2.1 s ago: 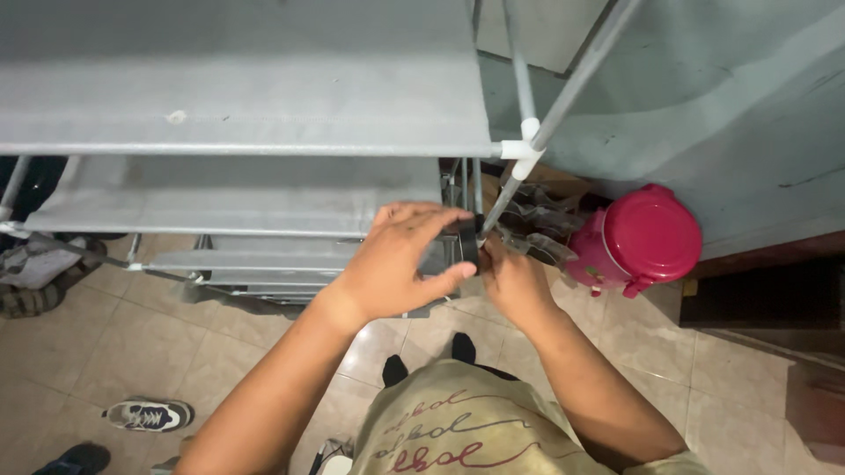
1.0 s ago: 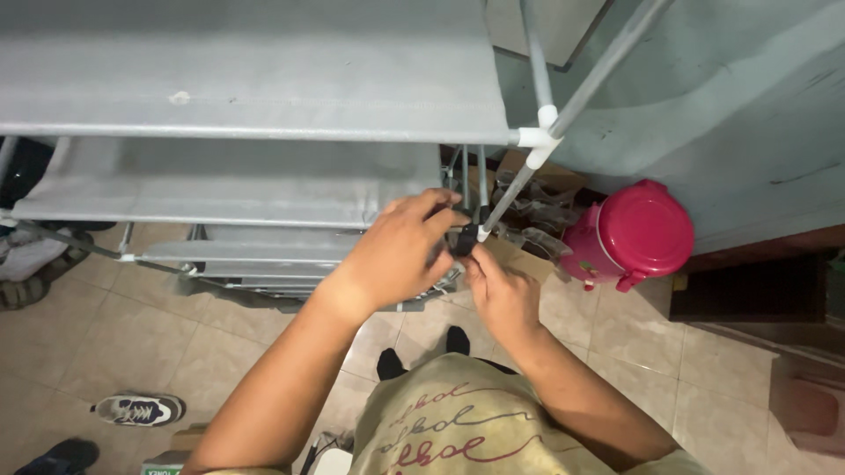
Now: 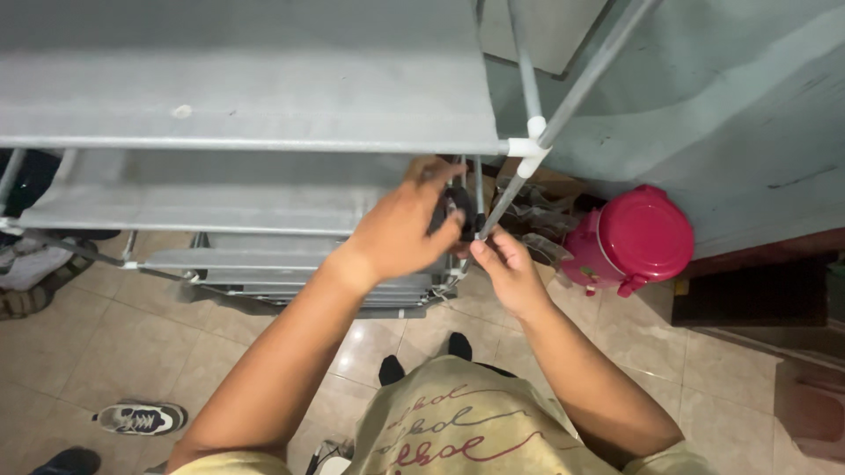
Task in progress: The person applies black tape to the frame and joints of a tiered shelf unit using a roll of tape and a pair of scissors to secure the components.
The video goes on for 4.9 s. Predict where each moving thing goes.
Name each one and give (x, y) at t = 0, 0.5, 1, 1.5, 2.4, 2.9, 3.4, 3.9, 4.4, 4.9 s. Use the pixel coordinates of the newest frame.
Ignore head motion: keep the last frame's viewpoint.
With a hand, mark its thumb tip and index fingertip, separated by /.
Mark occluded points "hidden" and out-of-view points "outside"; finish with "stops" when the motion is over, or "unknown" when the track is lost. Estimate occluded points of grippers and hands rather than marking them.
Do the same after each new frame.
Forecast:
black tape roll: (453, 212) (455, 208) (461, 263) (459, 234) (457, 208) (455, 246) (456, 258) (458, 221) (455, 203) (456, 231)
left hand: (459, 232)/(465, 175) (469, 228)/(448, 176) (463, 309)/(467, 277) (452, 262)/(459, 215) (470, 236)/(444, 193) (465, 279)/(454, 244) (448, 282)/(431, 264) (466, 254)/(456, 210) (445, 220)/(459, 225) (442, 223)/(449, 195)
right hand: (475, 245)/(465, 229) (479, 245)/(480, 228) (479, 243)/(485, 242) (460, 265)/(469, 224) (474, 253)/(468, 240) (475, 251)/(473, 227) (476, 248)/(470, 237) (476, 252)/(466, 240) (472, 248)/(464, 239) (473, 249)/(475, 219)

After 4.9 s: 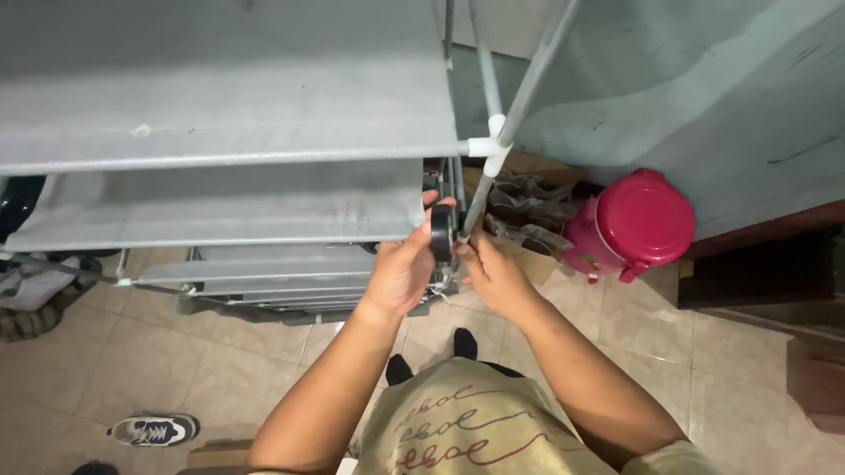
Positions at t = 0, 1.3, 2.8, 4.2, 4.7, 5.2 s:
black tape roll: (441, 232) (436, 276) (439, 292) (395, 324) (358, 252) (414, 222)
black-handled scissors: (368, 247) (368, 247) (547, 233) (429, 301) (310, 271) (326, 261)
left hand: (425, 225)/(433, 195) (441, 297)/(436, 260) (446, 282)/(454, 260) (392, 313)/(406, 303) (389, 264)/(380, 247) (431, 259)/(428, 237)
right hand: (461, 248)/(464, 217) (458, 251)/(455, 248) (558, 241)/(554, 242) (455, 319)/(476, 313) (360, 283)/(352, 262) (477, 259)/(479, 231)

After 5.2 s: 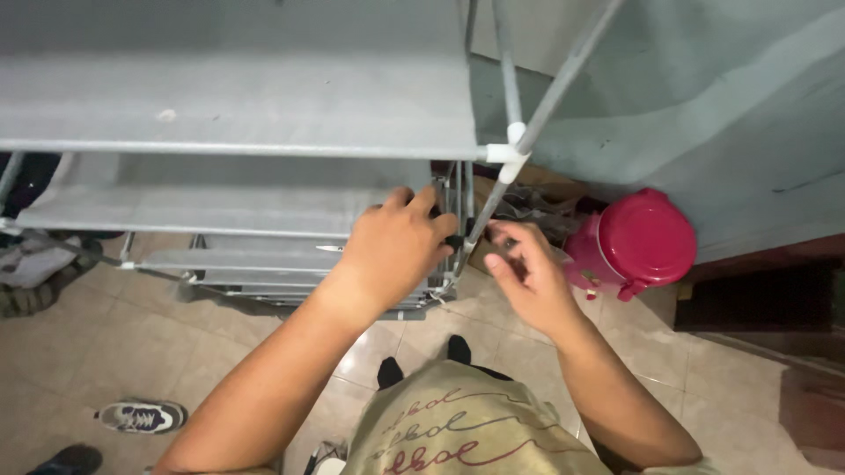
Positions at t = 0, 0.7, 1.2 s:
black tape roll: (433, 216) (433, 238) (428, 279)
left hand: (447, 254)/(446, 231) (439, 266)/(457, 233) (447, 262)/(449, 249)
right hand: (491, 257)/(494, 230) (462, 247)/(463, 218) (462, 242)/(468, 217)

